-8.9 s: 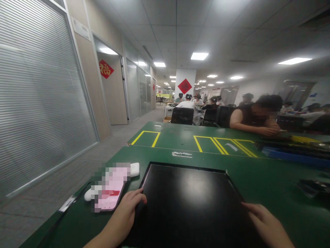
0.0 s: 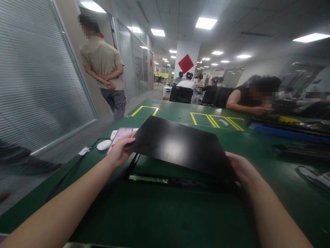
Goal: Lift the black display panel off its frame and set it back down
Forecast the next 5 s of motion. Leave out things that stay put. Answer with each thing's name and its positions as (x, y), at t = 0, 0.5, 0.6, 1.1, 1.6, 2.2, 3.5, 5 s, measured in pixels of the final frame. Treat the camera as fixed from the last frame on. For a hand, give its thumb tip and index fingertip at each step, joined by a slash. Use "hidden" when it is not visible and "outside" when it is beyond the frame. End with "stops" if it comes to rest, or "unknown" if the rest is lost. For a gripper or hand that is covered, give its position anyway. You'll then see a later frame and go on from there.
left hand: (136, 140)/(140, 132) (136, 141)/(140, 132) (136, 142)/(141, 133) (139, 144)/(143, 136) (142, 148)/(143, 139) (143, 150)/(143, 141) stops

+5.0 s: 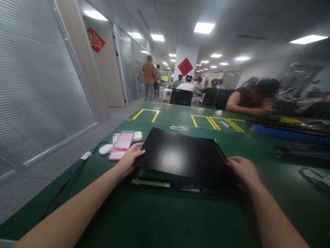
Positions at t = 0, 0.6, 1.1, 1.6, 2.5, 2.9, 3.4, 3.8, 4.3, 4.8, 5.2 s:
left hand: (147, 152)/(146, 144) (147, 152)/(146, 144) (147, 152)/(146, 144) (147, 152)/(146, 144) (146, 151)/(145, 145) (147, 151)/(145, 145) (147, 155)/(145, 151) (146, 157)/(145, 153) stops

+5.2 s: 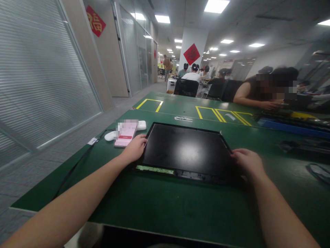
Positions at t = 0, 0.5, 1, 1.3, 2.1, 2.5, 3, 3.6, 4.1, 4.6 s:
left hand: (146, 144)/(150, 144) (146, 144)/(150, 145) (150, 147)/(154, 144) (156, 157)/(159, 151) (154, 164)/(160, 154) (149, 165)/(157, 153) (148, 165)/(156, 153) (149, 164)/(157, 153) (151, 153)/(155, 148) (146, 146)/(152, 141)
right hand: (234, 155)/(232, 153) (234, 155)/(231, 153) (234, 155)/(232, 154) (234, 155)/(231, 153) (234, 155)/(232, 154) (234, 155)/(231, 153) (224, 155)/(219, 148) (223, 157)/(217, 152) (227, 153)/(223, 151) unknown

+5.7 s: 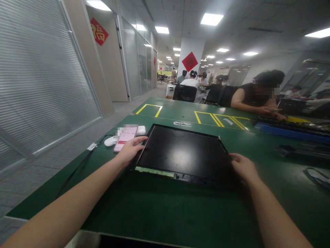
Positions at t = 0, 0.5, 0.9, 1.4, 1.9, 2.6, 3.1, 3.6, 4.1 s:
black display panel: (184, 149) (184, 151) (184, 151) (184, 148) (184, 148) (185, 148) (194, 145) (236, 140) (249, 152)
left hand: (147, 148)/(148, 138) (151, 150)/(147, 138) (151, 151)/(151, 140) (152, 147)/(151, 135) (152, 146)/(152, 134) (151, 145)/(152, 130) (146, 135)/(150, 133) (146, 153)/(153, 145) (140, 153)/(151, 147)
right hand: (232, 162)/(229, 156) (232, 162)/(229, 156) (232, 162)/(228, 156) (231, 162)/(228, 155) (230, 161)/(226, 155) (227, 153)/(225, 154) (241, 149)/(239, 151) (256, 147)/(257, 148) (264, 155)/(272, 154)

